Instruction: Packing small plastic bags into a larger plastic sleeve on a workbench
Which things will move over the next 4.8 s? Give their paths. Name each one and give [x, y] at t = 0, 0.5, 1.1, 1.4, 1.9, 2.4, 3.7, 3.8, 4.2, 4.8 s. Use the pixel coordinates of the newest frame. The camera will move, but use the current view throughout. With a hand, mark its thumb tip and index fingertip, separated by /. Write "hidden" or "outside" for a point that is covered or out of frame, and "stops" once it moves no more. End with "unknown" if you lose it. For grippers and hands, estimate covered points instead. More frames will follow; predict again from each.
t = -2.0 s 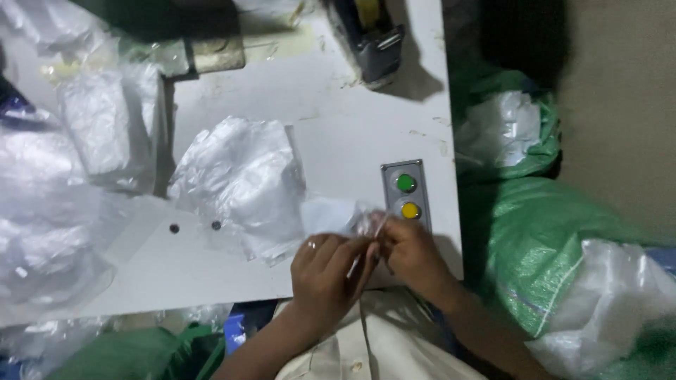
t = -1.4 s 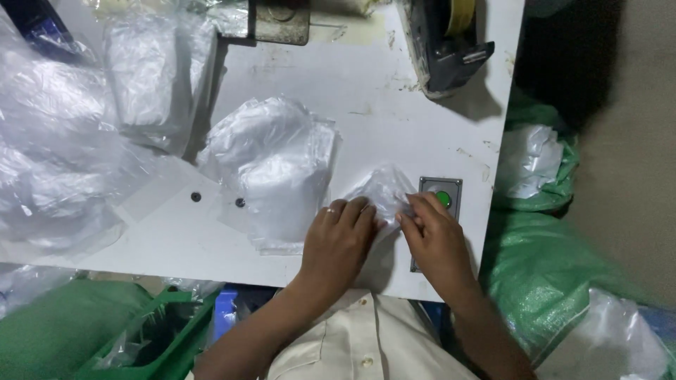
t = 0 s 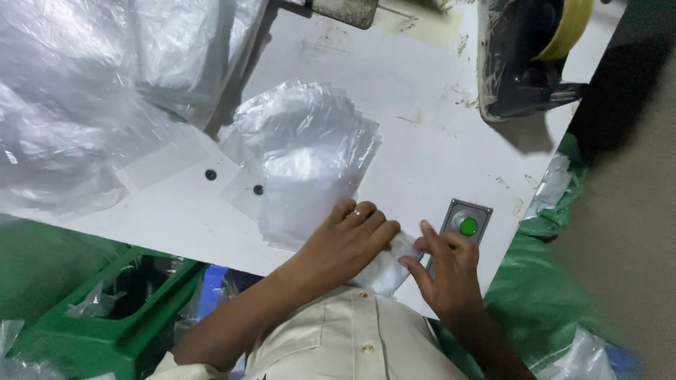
small plastic packet of folded bags: [387, 266] [389, 270] [417, 229] [407, 215] [413, 207] [411, 207] [464, 181] stops
stack of small clear plastic bags: [306, 160] [306, 160] [306, 160] [306, 160] [306, 160] [306, 160] [306, 160] [306, 160] [317, 166] [349, 189]
left hand: [378, 233]/[387, 232] [373, 244]/[377, 235] [398, 253]/[396, 252] [415, 241]/[411, 247] [424, 242]/[420, 251] [426, 235]/[418, 245] [272, 188]/[268, 181] [252, 177]/[241, 162] [294, 175]/[250, 146] [326, 208]/[307, 200]
right hand: [403, 262]/[423, 230] [405, 260]/[410, 253] [532, 155]/[546, 154] [573, 42]/[573, 78] [568, 129]/[565, 155] [556, 138]/[560, 159] [415, 226]/[448, 201] [391, 237]/[414, 214] [328, 210]/[371, 176] [343, 216]/[414, 159]

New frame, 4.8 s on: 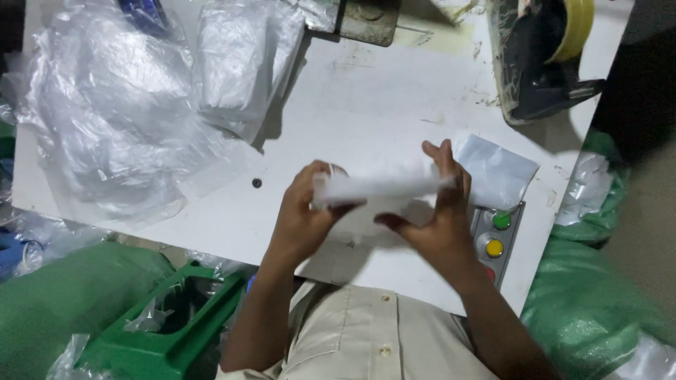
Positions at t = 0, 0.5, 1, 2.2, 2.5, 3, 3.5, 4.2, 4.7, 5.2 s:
stack of small clear plastic bags: [382, 188] [389, 269] [368, 232] [383, 203] [364, 226] [381, 231] [421, 186] [393, 221] [393, 232] [394, 257]
clear plastic sleeve: hidden hidden hidden [343, 219] [343, 201] [354, 202] [409, 188] [395, 212] [393, 231] [393, 257]
left hand: [362, 200]/[345, 195] [368, 266]/[349, 287] [366, 245]/[375, 235] [332, 195]/[353, 201] [354, 196]/[360, 206] [388, 209]/[384, 203] [401, 219]/[397, 205] [383, 196]/[380, 193] [387, 215]/[382, 210] [386, 236]/[383, 226]
right hand: [378, 210]/[442, 152] [415, 300]/[420, 239] [375, 259]/[389, 221] [383, 221]/[386, 201] [381, 247]/[379, 208] [401, 254]/[400, 214] [435, 202]/[447, 196] [385, 270]/[385, 237] [393, 253]/[405, 215] [404, 244]/[408, 227]

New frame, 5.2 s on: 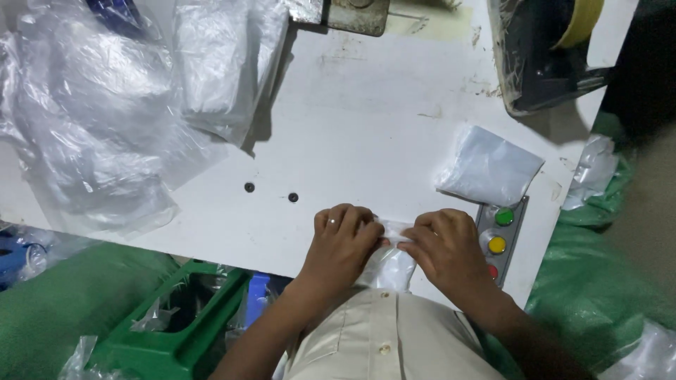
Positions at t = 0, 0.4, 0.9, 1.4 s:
stack of small clear plastic bags: [389, 262] [383, 260] [372, 217] [363, 207]
clear plastic sleeve: [389, 259] [383, 258] [372, 217] [363, 207]
left hand: [380, 238]/[377, 227] [373, 234]/[367, 229] [357, 240]/[345, 246] [372, 236]/[367, 240]
right hand: [400, 244]/[403, 226] [401, 238]/[403, 225] [554, 120]/[572, 108] [578, 106]/[584, 123]

